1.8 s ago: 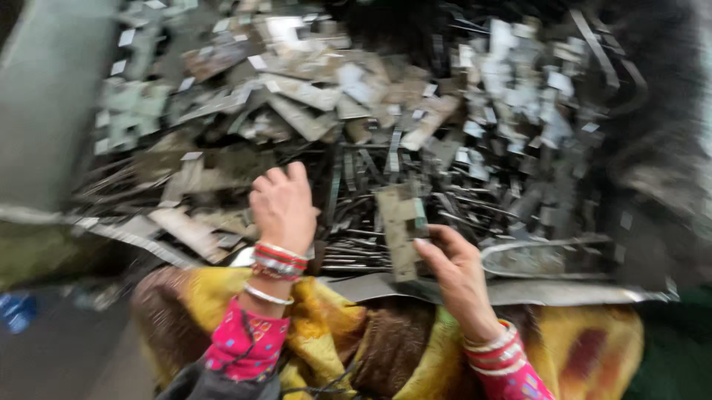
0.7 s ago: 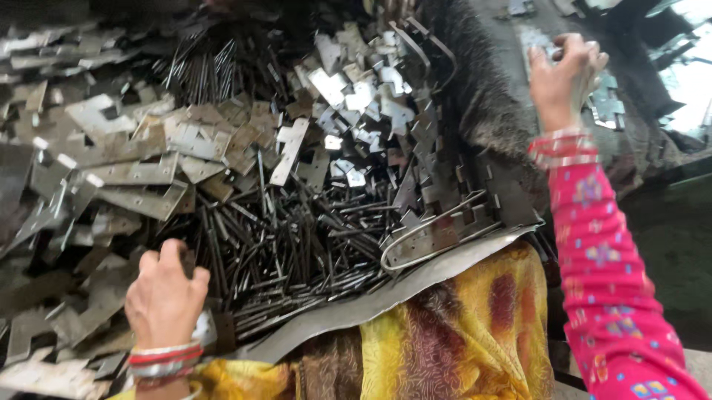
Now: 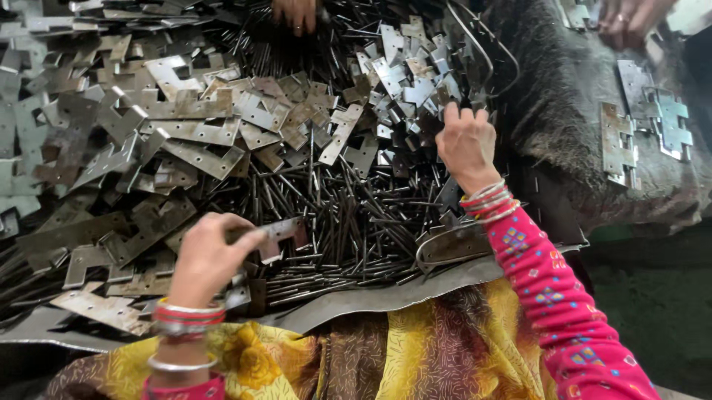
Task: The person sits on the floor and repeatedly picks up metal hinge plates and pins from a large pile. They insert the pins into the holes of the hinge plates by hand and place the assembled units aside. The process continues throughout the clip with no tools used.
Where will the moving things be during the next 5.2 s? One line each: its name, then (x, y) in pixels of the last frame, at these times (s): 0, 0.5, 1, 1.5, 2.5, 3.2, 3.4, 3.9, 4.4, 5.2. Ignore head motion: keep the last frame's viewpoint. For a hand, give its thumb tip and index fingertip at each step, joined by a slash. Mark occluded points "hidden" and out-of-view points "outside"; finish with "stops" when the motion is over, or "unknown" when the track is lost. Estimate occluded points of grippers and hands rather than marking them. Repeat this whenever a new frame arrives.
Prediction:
tarnished notched hinge plate: (278, 237) (221, 239) (291, 228) (284, 237) (252, 247) (318, 241) (356, 206) (606, 73) (606, 86) (606, 86)
brownish steel hinge plate: hidden hidden (396, 203) (395, 198) (259, 255) (325, 241) (364, 209) (610, 76) (609, 88) (609, 88)
rust-stained hinge plate: (447, 93) (428, 184) (438, 189) (441, 175) stops
dark brown hinge plate: hidden hidden hidden (412, 229) (412, 229) (412, 229) (412, 229) (412, 229) (400, 222) (405, 195)
shiny steel hinge plate: hidden hidden hidden hidden hidden hidden (226, 250) (190, 218) (295, 239) (340, 247)
left hand: (254, 233)/(248, 225) (210, 223)/(219, 211) (311, 242)/(307, 235) (298, 250)/(290, 246) (233, 209)/(281, 207) (228, 258)/(206, 246) (222, 260)/(208, 248) (124, 202)/(151, 196) (308, 237)/(328, 248) (347, 252)/(351, 248)
right hand: (443, 129)/(451, 114) (436, 181)/(438, 176) (436, 206)/(438, 195) (407, 219)/(413, 214) (292, 235)/(298, 224) (353, 238)/(347, 223) (391, 209)/(387, 196) (622, 66)/(640, 64) (398, 228)/(414, 212) (417, 212)/(423, 200)

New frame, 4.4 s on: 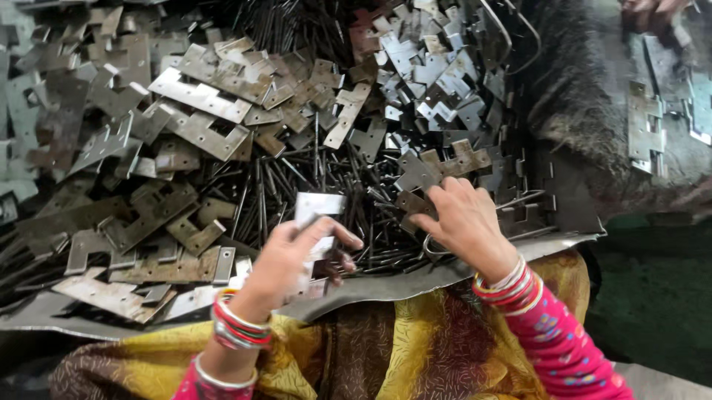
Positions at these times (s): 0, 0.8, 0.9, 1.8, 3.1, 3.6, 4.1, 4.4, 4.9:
dark brown hinge plate: (418, 209) (426, 181) (433, 177) (324, 249) (646, 37) (650, 51) (650, 51) hidden hidden
shiny steel hinge plate: (316, 228) (364, 238) (309, 210) (299, 231) (657, 30) (653, 49) (653, 49) hidden hidden
grey steel hinge plate: (417, 172) (417, 172) (417, 172) (417, 172) (417, 172) (424, 175) (451, 193) (439, 184) (434, 183)
dull notched hinge plate: hidden hidden hidden hidden (273, 190) (313, 239) (369, 245) (325, 215) (318, 247)
left hand: (323, 222)/(343, 234) (363, 238)/(367, 235) (333, 213)/(338, 207) (318, 203)/(342, 201) (259, 201)/(244, 178) (273, 193)/(304, 203) (366, 254)/(358, 249) (332, 227)/(320, 225) (335, 259)/(332, 254)
right hand: (416, 215)/(433, 199) (436, 199)/(443, 187) (441, 197)/(447, 186) (350, 246)/(344, 230) (668, 30)/(695, 27) (431, 193)/(446, 175) (445, 187)/(453, 178) (441, 192)/(448, 185) (436, 192)/(443, 186)

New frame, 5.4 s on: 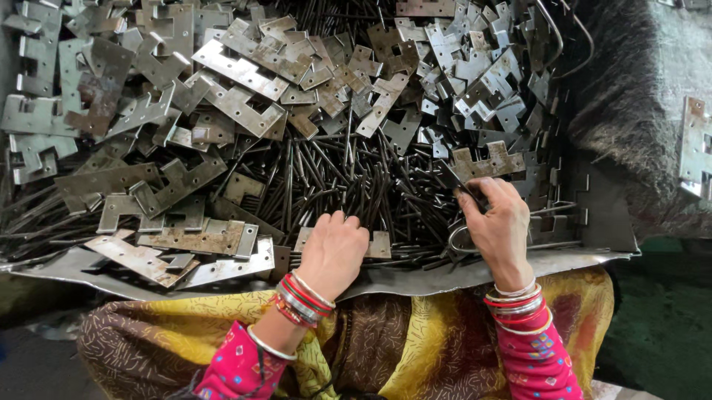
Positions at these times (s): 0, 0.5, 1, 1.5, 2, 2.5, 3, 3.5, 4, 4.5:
rust-stained hinge plate: (488, 162) (488, 162) (488, 162) (488, 162) (488, 162) (488, 162) (482, 159) (466, 166) (464, 167) (480, 156)
grey steel hinge plate: (458, 182) (481, 163) (336, 218) (358, 219) (535, 146) (703, 53) outside hidden hidden hidden
dull notched hinge plate: (343, 242) (320, 180) (319, 211) (347, 216) (543, 140) (706, 47) outside hidden hidden hidden
notched steel hinge plate: hidden hidden hidden hidden (223, 100) (173, 89) (197, 141) (301, 153) (295, 146) (246, 168)
left hand: (354, 249)/(354, 248) (340, 199)/(346, 200) (302, 178)/(341, 177) (317, 159)/(321, 149) (225, 118)/(228, 100) (198, 135)/(139, 84) (214, 154)/(200, 112) (305, 170)/(283, 165) (295, 168)/(276, 161) (264, 150)/(277, 144)
right hand: (462, 193)/(470, 186) (479, 181)/(485, 178) (353, 214)/(355, 199) (374, 225)/(368, 210) (548, 167)/(545, 158) (710, 65)/outside (489, 174)/(494, 157) (474, 196)/(486, 165) (475, 190)/(483, 169) (502, 167)/(500, 157)

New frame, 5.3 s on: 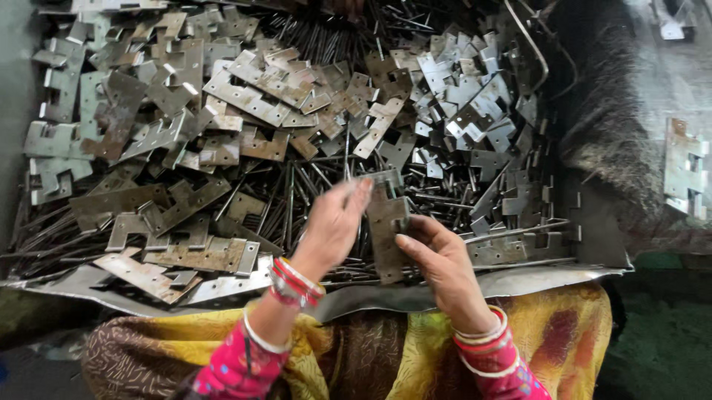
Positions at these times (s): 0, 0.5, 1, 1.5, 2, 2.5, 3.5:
rust-stained hinge plate: (388, 231) (424, 229) (691, 99) (694, 80) (694, 80) hidden hidden
notched steel hinge plate: (386, 213) (422, 217) (699, 93) (697, 78) (697, 78) hidden hidden
notched steel hinge plate: hidden hidden (263, 165) (281, 192) (351, 184) (327, 177) (353, 206)
bright steel hinge plate: hidden hidden hidden hidden (508, 144) (459, 175) (362, 233)
left hand: (363, 185)/(371, 182) (319, 140)/(313, 138) (237, 163)/(226, 160) (255, 166)/(281, 171) (359, 196)/(339, 194) (330, 185)/(321, 185) (347, 190)/(370, 188)
right hand: (403, 239)/(398, 221) (434, 240)/(432, 222) (699, 114)/(707, 108) (554, 130)/(564, 131) (500, 159)/(512, 147) (476, 191)/(482, 183) (374, 233)/(369, 214)

